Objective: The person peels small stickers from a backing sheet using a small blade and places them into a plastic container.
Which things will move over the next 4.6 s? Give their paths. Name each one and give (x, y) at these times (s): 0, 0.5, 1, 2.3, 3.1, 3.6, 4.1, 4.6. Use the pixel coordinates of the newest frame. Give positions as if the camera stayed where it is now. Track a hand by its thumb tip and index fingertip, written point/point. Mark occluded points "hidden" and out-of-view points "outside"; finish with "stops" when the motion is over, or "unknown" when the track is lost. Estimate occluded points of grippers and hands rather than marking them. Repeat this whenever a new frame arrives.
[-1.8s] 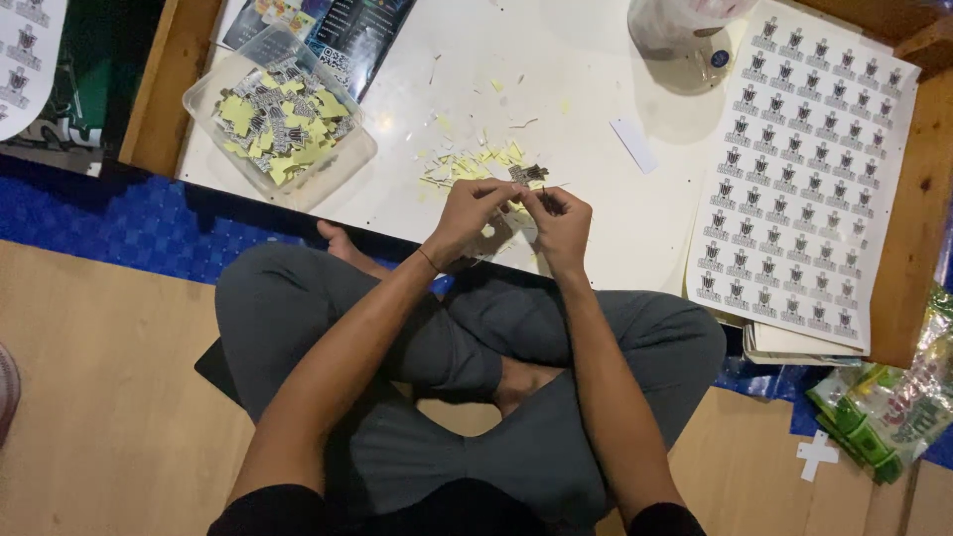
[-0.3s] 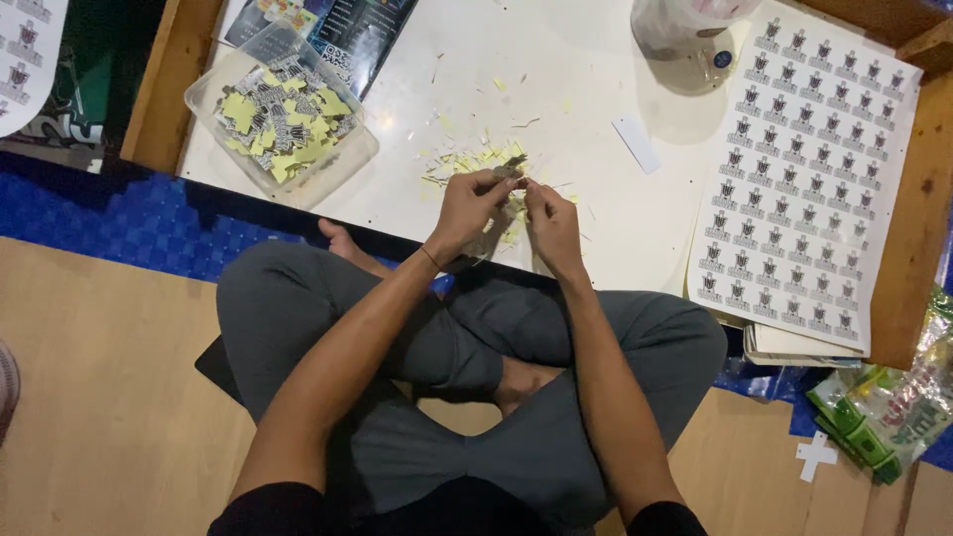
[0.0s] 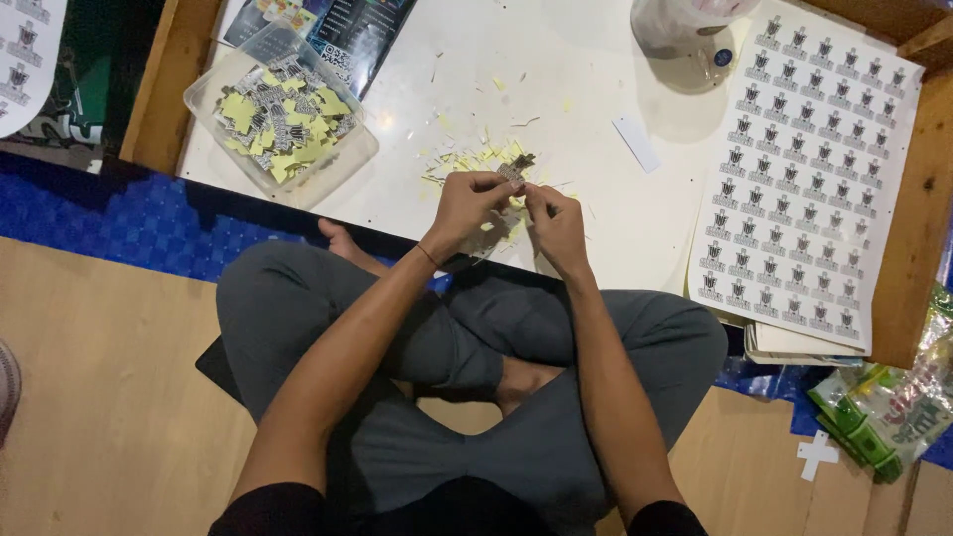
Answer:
small thin blade: (532, 191) (531, 191) (530, 193) (527, 189) (527, 193) (529, 193) (555, 182) (560, 182)
left hand: (521, 183)/(516, 190) (521, 184)/(516, 196) (520, 189)/(516, 196) (505, 170)/(508, 170) (513, 181)/(516, 181) stops
right hand: (525, 186)/(524, 218) (522, 186)/(513, 201) (522, 186)/(515, 195) (527, 195)/(519, 219) (525, 186)/(509, 197) (525, 189)/(512, 198) (545, 180)/(543, 176) (547, 180)/(546, 179)

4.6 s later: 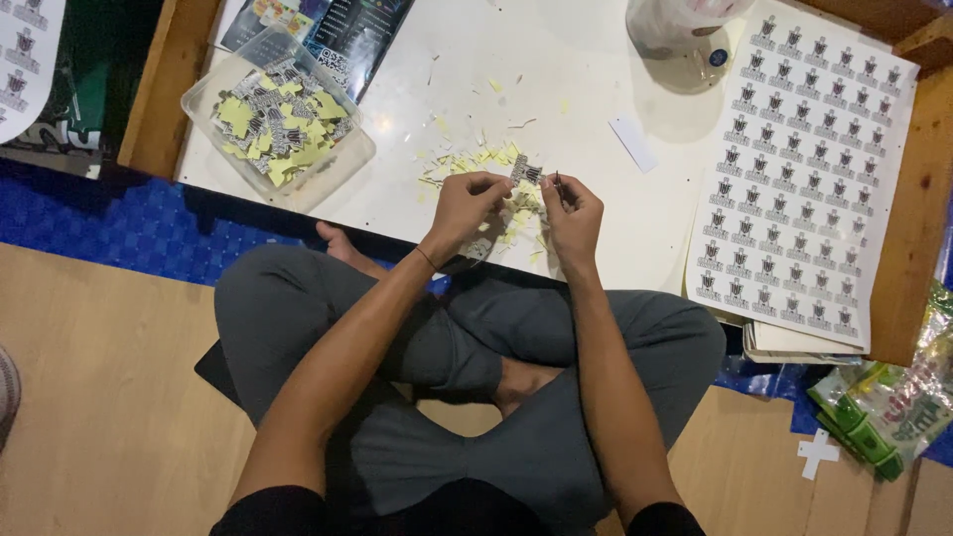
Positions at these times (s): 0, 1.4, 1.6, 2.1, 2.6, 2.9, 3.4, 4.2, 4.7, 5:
small black-and-white printed sticker: (526, 173) (516, 181) (516, 178) (505, 172) stops
small thin blade: (557, 183) (536, 186) (533, 188) (526, 187) (519, 192) (518, 193) (516, 193) (532, 184) (526, 193) (524, 193)
right hand: (544, 181)/(543, 180) (531, 186)/(526, 190) (525, 188)/(522, 191) (531, 187)/(515, 211) (528, 185)/(513, 203) (526, 185)/(510, 203) (523, 188)/(508, 206) (529, 183)/(521, 188) (526, 190)/(510, 204) (524, 192)/(509, 207)

